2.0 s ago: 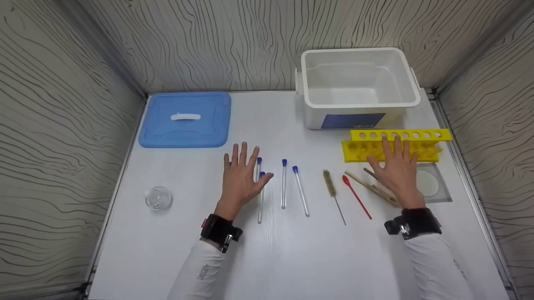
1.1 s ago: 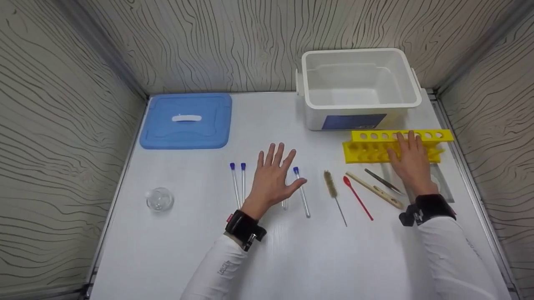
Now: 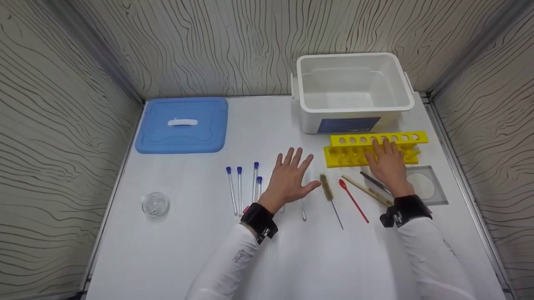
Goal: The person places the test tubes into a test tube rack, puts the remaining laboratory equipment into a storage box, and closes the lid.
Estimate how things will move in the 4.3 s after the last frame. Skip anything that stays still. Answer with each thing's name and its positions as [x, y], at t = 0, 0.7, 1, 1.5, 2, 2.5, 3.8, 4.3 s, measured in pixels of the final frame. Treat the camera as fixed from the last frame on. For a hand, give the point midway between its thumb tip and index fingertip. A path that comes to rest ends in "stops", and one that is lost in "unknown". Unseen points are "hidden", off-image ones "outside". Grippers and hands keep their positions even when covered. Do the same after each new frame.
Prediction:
yellow test tube rack: [375, 148] [352, 150] [345, 152] [339, 152] [335, 151] [321, 147] [284, 146] [279, 148]
left hand: [323, 175] [327, 171] [328, 170] [324, 170] [318, 168] [305, 163] [267, 161] [263, 165]
right hand: [377, 154] [352, 157] [345, 159] [344, 163] [359, 167] [367, 175] [360, 179] [355, 178]

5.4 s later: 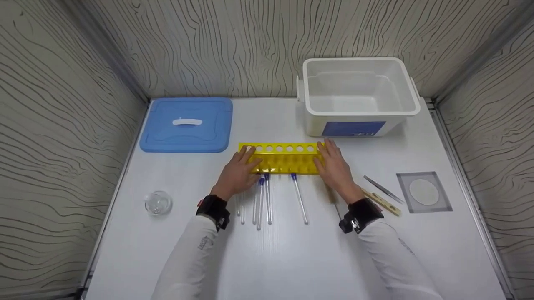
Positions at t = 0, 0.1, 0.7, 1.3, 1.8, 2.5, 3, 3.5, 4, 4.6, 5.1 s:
test tube with blue cap: [238, 205] [238, 205] [238, 205] [238, 205] [238, 205] [233, 188] [228, 183] [223, 176] [226, 166] [233, 147] [239, 137]

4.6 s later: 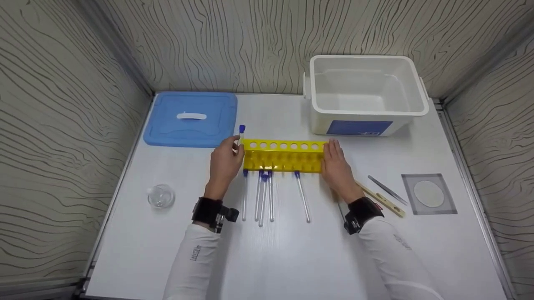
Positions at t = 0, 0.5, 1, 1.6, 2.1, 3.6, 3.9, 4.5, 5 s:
test tube with blue cap: [239, 143] [245, 133] [249, 134] [251, 135] [248, 139] [252, 144] stops
left hand: [248, 149] [255, 137] [258, 136] [260, 139] [259, 143] [259, 148] [257, 149] [249, 165] [250, 177]

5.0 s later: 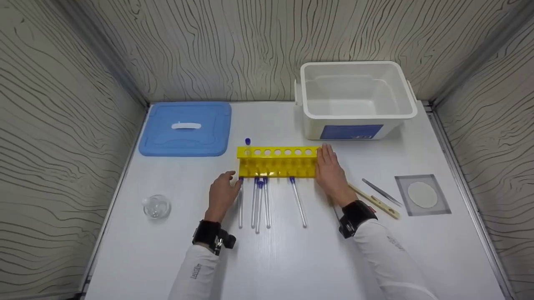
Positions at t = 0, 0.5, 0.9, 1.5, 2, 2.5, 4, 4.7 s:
test tube with blue cap: [240, 203] [240, 203] [240, 203] [240, 201] [238, 185] [239, 179] [257, 138] [258, 138]
left hand: [245, 184] [246, 190] [248, 192] [249, 195] [246, 184] [246, 175] [266, 138] [268, 138]

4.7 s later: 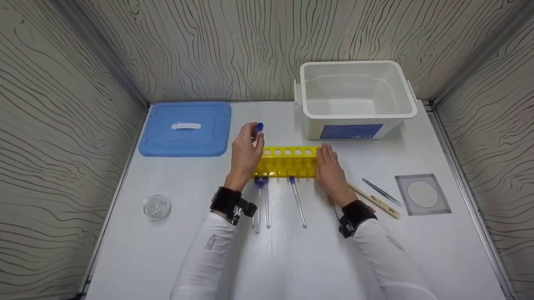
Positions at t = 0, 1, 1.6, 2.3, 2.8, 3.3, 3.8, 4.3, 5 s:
test tube with blue cap: [258, 138] [259, 145] [259, 149] stops
left hand: [268, 138] [269, 147] [267, 151] [266, 153] [265, 156] [254, 171] [251, 180] [260, 188] [263, 196]

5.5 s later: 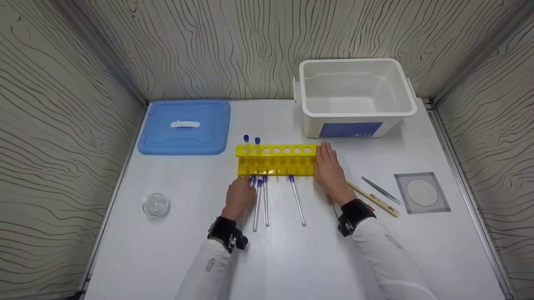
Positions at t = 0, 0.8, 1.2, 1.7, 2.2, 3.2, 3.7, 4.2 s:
test tube with blue cap: [251, 190] [253, 179] [259, 167] [264, 152] [265, 140] [266, 143] [266, 147] [267, 149]
left hand: [260, 191] [264, 180] [269, 170] [274, 155] [274, 142] [277, 145] [275, 149] [275, 151]

